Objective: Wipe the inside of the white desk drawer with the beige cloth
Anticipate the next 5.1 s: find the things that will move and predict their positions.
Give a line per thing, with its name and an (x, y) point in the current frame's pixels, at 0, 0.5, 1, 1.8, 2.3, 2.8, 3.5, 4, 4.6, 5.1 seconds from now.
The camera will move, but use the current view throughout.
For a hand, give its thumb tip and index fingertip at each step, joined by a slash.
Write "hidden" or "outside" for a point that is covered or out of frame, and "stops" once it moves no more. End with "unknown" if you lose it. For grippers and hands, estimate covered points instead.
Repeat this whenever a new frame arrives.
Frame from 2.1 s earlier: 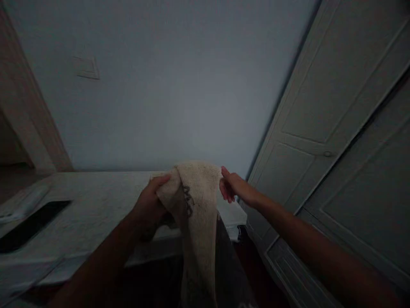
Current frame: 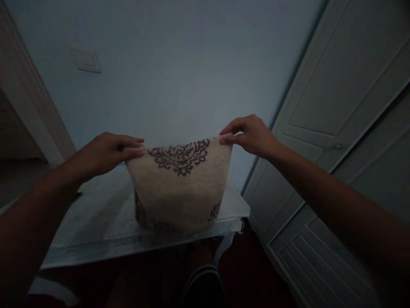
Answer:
beige patterned cloth: (179, 184) (184, 139) (178, 214) (175, 188) (185, 186) (194, 184) (198, 185) (200, 183) (227, 200) (229, 200)
right hand: (219, 141)/(222, 135) (226, 119)/(231, 123) (216, 234)/(216, 227) (197, 193)/(198, 190) (203, 187)/(200, 191) (210, 180)/(206, 189) (208, 187)/(209, 185) (208, 185)/(211, 181) (236, 185)/(239, 181) (210, 281)/(211, 280)

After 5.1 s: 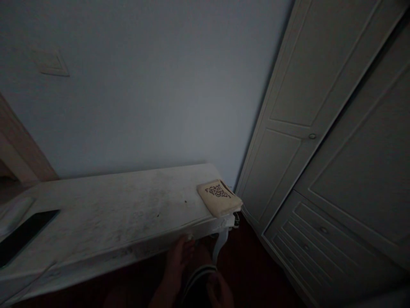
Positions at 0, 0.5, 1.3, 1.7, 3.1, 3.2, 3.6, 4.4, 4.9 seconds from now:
beige patterned cloth: (218, 198) (218, 198) (218, 198) (218, 198) (225, 208) (227, 214) (234, 220) (194, 258) (207, 230)
white desk drawer: (184, 234) (185, 241) (185, 256) (187, 271) (190, 274) stops
left hand: (189, 233)/(189, 236) (187, 238)/(190, 248) (167, 273)/(170, 266) outside (209, 212)/(206, 215) (213, 214)/(209, 218) (246, 244)/(241, 219) (147, 295)/(145, 269) (148, 295)/(131, 270)
right hand: (206, 279)/(208, 278) (183, 240)/(181, 252) (188, 269)/(197, 260) outside/(203, 305) (233, 215)/(232, 216) (237, 225)/(236, 225) (253, 254)/(251, 237) (204, 290)/(191, 244) (191, 224)/(192, 212)

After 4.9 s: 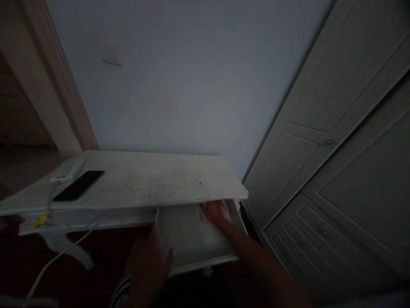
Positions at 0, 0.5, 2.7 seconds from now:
beige patterned cloth: (213, 212) (184, 216) (173, 226)
left hand: (167, 244)/(155, 225) (160, 251)/(154, 230) (163, 248)/(164, 229)
right hand: (201, 203)/(202, 194) (167, 206)/(164, 197) (162, 236)/(163, 215)

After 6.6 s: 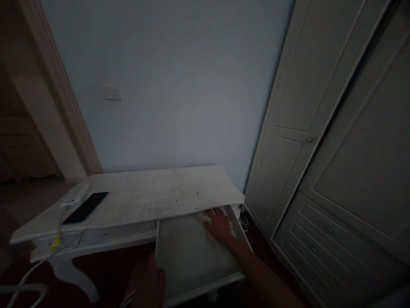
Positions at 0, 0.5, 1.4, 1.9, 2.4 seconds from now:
beige patterned cloth: (213, 223) (211, 225) (177, 239) (217, 227) (209, 224)
right hand: (206, 223)/(206, 211) (203, 221)/(205, 211) (168, 257)/(168, 238) (213, 231)/(211, 220) (202, 219)/(202, 210)

